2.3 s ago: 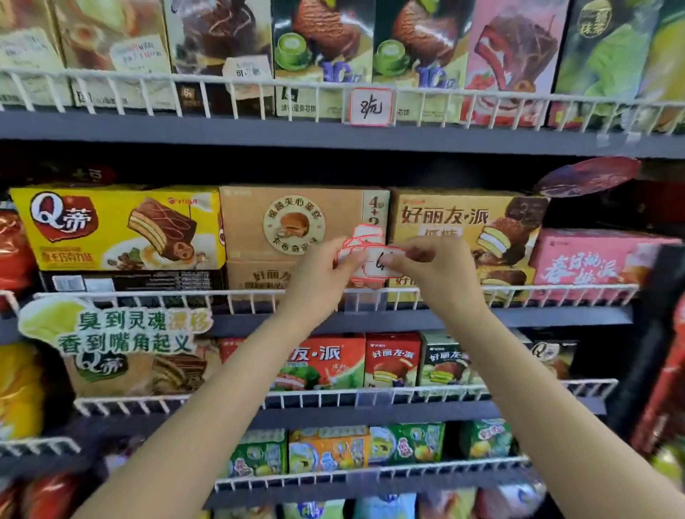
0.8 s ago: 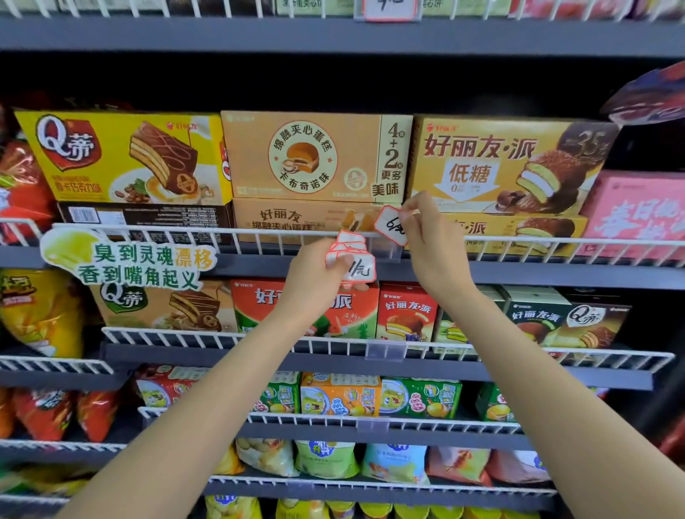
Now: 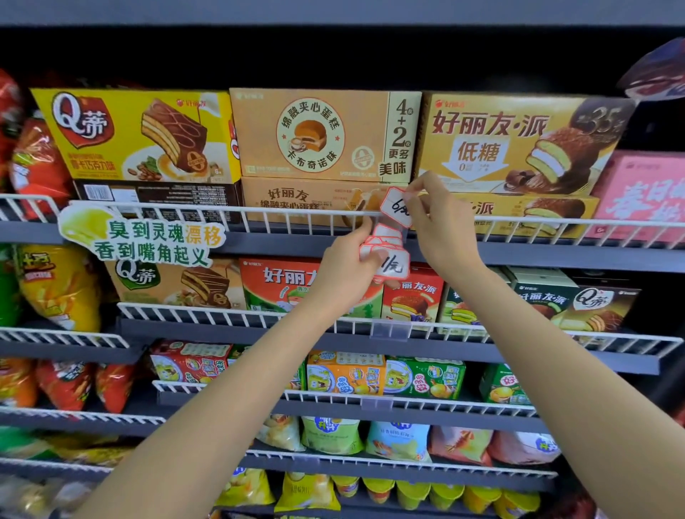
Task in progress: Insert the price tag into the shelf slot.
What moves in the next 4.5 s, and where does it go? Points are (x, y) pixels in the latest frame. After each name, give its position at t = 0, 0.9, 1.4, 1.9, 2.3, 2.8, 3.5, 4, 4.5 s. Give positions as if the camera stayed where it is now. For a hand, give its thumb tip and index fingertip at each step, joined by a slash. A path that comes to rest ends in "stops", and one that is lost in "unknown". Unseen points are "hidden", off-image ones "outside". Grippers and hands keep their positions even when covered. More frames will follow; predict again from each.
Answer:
stack of red-bordered price tags: (385, 250) (352, 258) (349, 261) (350, 259) (350, 255) (347, 241) (344, 239) stops
price tag marked 6 yuan: (398, 207) (390, 207) (385, 226) (386, 230) (382, 229) (383, 228) (384, 228) (382, 228) (377, 229)
price tag marked 7 yuan: (392, 263) (357, 272) (353, 275) (354, 273) (355, 268) (354, 254) (352, 250) stops
left hand: (383, 246)/(370, 213) (345, 254)/(363, 223) (341, 257)/(363, 223) (342, 254)/(362, 222) (346, 246)/(363, 217) (347, 235)/(356, 198) (343, 234)/(344, 226) (344, 225)/(342, 198) (345, 228)/(345, 197)
right hand: (409, 189)/(409, 195) (392, 192)/(389, 194) (403, 207)/(397, 208) (430, 241)/(405, 224) (416, 238)/(401, 228) (404, 235)/(393, 221) (398, 233)/(392, 221) (401, 244)/(395, 227) (402, 251)/(392, 229)

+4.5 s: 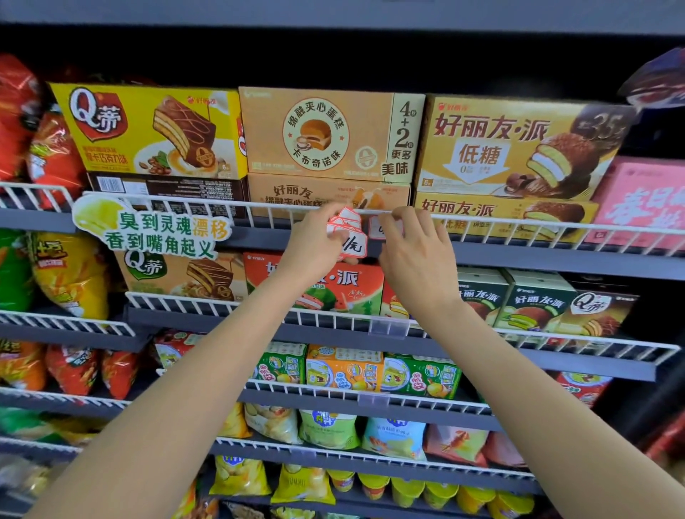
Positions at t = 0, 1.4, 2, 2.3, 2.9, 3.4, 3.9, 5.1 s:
stack of red-bordered price tags: (348, 232) outside outside outside outside outside outside outside
price tag marked 7 yuan: (352, 243) outside outside outside outside outside outside outside
left hand: (347, 225)/(348, 195) outside outside outside outside outside outside outside
right hand: (402, 249)/(392, 228) outside outside outside outside outside outside outside

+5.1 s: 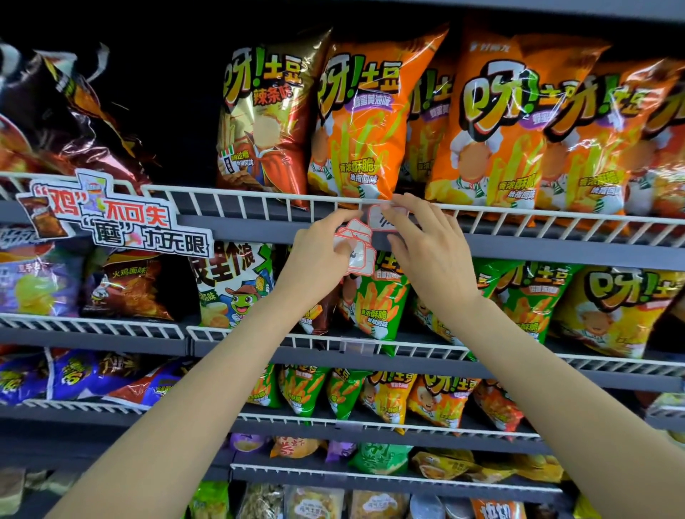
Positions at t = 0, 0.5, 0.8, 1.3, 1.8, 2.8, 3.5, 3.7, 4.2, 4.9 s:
stack of red-bordered price tags: (355, 247) (353, 239) (356, 240) (275, 258) outside outside outside outside outside outside
price tag marked 7 yuan: (381, 218) (388, 219) (396, 219) (389, 221) hidden hidden hidden hidden hidden hidden
price tag marked 9 yuan: (354, 255) (354, 247) (354, 248) (281, 267) (16, 262) outside outside outside outside outside
left hand: (346, 236)/(360, 205) (345, 229)/(351, 198) (351, 233)/(351, 229) (274, 249)/(282, 245) outside outside outside outside outside outside
right hand: (396, 235)/(391, 211) (410, 254)/(393, 222) (394, 234)/(385, 222) (275, 261)/(302, 262) (8, 259)/outside outside outside outside outside outside

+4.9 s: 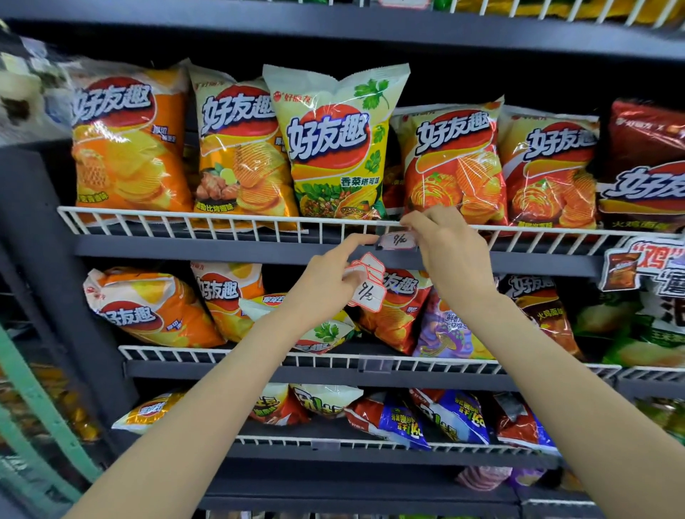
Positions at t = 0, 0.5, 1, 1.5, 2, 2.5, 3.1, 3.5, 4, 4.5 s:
stack of red-bordered price tags: (366, 281) (367, 279) (371, 277) (373, 266) (372, 289) (378, 346) (370, 379) (367, 383) (350, 394) (351, 391)
price tag marked 9 yuan: (368, 294) (370, 292) (374, 289) (377, 278) (375, 301) (395, 354) (393, 356) (386, 351) (375, 363) (377, 368)
price tag marked 7 yuan: hidden hidden hidden hidden hidden hidden (370, 387) (366, 389) (348, 399) (348, 395)
left hand: (361, 266)/(379, 235) (364, 267)/(379, 234) (370, 265)/(378, 230) (369, 256)/(374, 226) (365, 279)/(370, 280) (372, 347)/(379, 336) (362, 379)/(372, 367) (358, 384)/(369, 365) (333, 391)/(359, 366) (338, 389)/(360, 364)
right hand: (431, 247)/(412, 226) (421, 248)/(412, 233) (410, 251)/(403, 231) (402, 258)/(401, 229) (394, 285)/(387, 297) (396, 351)/(398, 355) (400, 352)/(394, 351) (396, 347)/(390, 342) (387, 358)/(379, 351) (400, 381)/(389, 370)

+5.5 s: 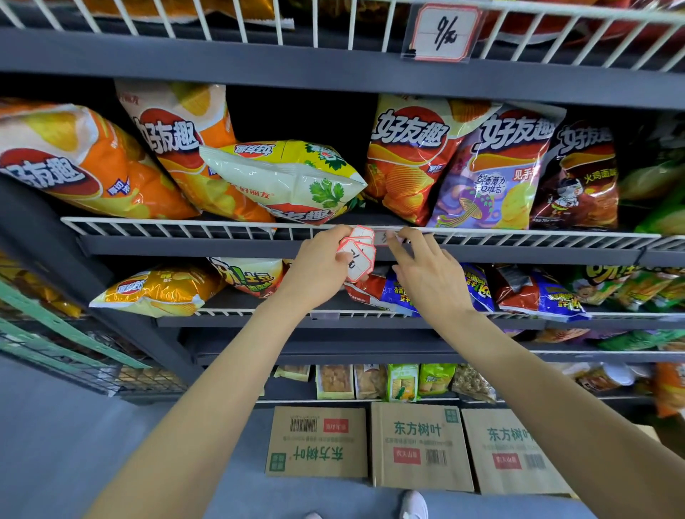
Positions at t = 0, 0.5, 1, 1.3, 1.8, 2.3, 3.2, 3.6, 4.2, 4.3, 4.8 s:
stack of red-bordered price tags: (356, 254) (397, 245) (624, 255) outside outside outside outside outside stops
price tag marked 9 yuan: (386, 237) (396, 239) (406, 241) (406, 241) hidden hidden hidden hidden hidden hidden hidden
price tag marked 7 yuan: (355, 261) (396, 253) (620, 260) outside outside outside outside outside stops
left hand: (344, 249)/(352, 225) (389, 250)/(399, 237) (620, 250)/(632, 247) outside outside outside outside stops
right hand: (407, 279)/(399, 238) (429, 239)/(416, 230) (632, 257)/(648, 263) outside outside outside outside outside outside outside outside

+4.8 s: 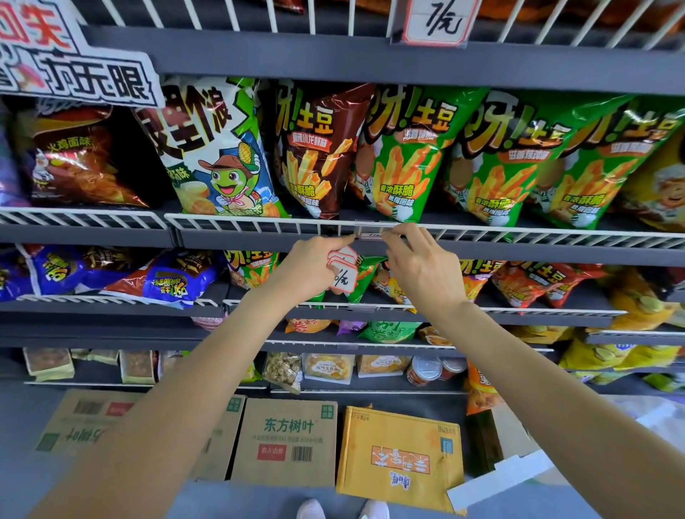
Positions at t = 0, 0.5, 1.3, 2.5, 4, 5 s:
stack of red-bordered price tags: (342, 270) (342, 256) (358, 243) outside outside outside
price tag marked 7 yuan: (371, 234) (374, 231) (388, 233) (388, 233) hidden hidden
price tag marked 6 yuan: (342, 277) (344, 264) (364, 251) outside outside outside
left hand: (333, 264)/(354, 230) (335, 253)/(345, 222) (351, 249)/(353, 234) outside outside outside
right hand: (401, 256)/(390, 239) (403, 266)/(390, 236) (390, 257)/(389, 212) outside outside outside

